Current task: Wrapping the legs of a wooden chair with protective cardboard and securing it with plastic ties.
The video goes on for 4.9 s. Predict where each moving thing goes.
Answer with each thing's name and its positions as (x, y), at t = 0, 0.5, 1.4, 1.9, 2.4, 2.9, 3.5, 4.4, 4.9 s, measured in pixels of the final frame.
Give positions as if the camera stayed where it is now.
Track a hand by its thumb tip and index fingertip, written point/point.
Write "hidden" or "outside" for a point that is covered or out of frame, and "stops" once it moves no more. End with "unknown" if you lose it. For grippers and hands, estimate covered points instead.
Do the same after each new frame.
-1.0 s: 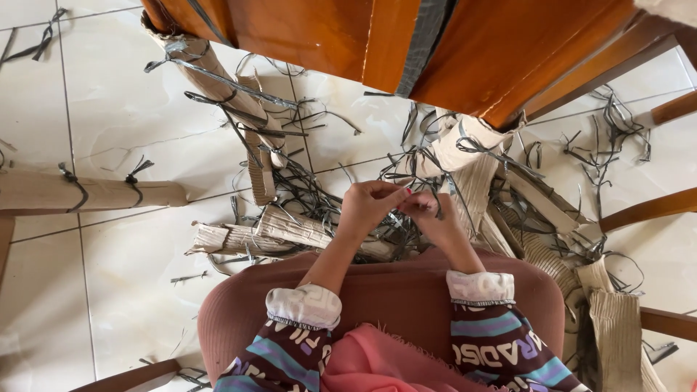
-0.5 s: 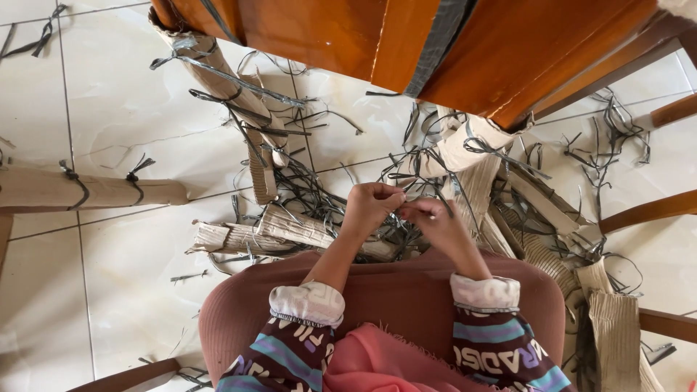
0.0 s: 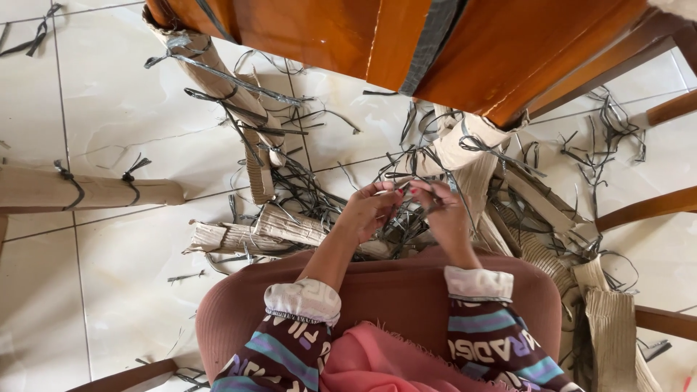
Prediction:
left hand: (401, 197)/(392, 187) (399, 200)/(397, 196) (367, 183)/(375, 193) (352, 161)/(356, 166) (370, 157)/(374, 181) (392, 190)/(394, 200) (397, 185)/(396, 196) (406, 186)/(397, 190) (401, 191)/(397, 191)
right hand: (413, 191)/(412, 183) (394, 183)/(410, 187) (433, 194)/(433, 197) (417, 195)/(414, 199) (417, 185)/(412, 182) (412, 182)/(412, 194) (403, 189)/(404, 195) (396, 205)/(400, 201) (409, 191)/(408, 184)

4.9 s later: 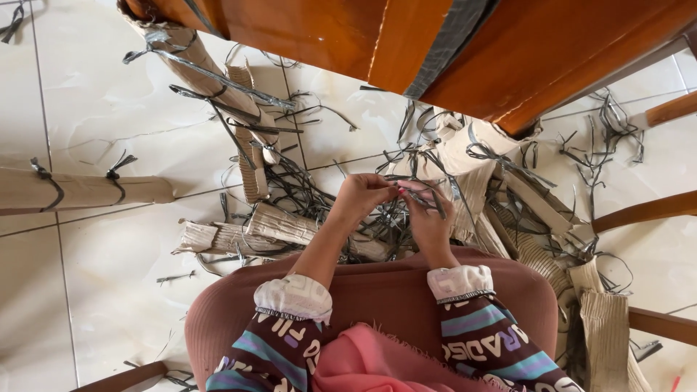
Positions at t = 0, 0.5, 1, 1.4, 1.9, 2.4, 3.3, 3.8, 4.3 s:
left hand: (400, 191)/(396, 191) (390, 196)/(396, 192) (398, 198)/(392, 189) (391, 197)/(396, 191) (380, 180)/(383, 181) (376, 176)/(380, 173) (356, 118)/(365, 94) (364, 300)/(387, 272) (372, 260)/(377, 262)
right hand: (408, 191)/(407, 184) (401, 198)/(401, 193) (392, 198)/(396, 192) (401, 192)/(395, 201) (418, 185)/(416, 192) (439, 178)/(439, 189) (468, 156)/(453, 120) (339, 234)/(357, 226) (252, 212)/(276, 187)

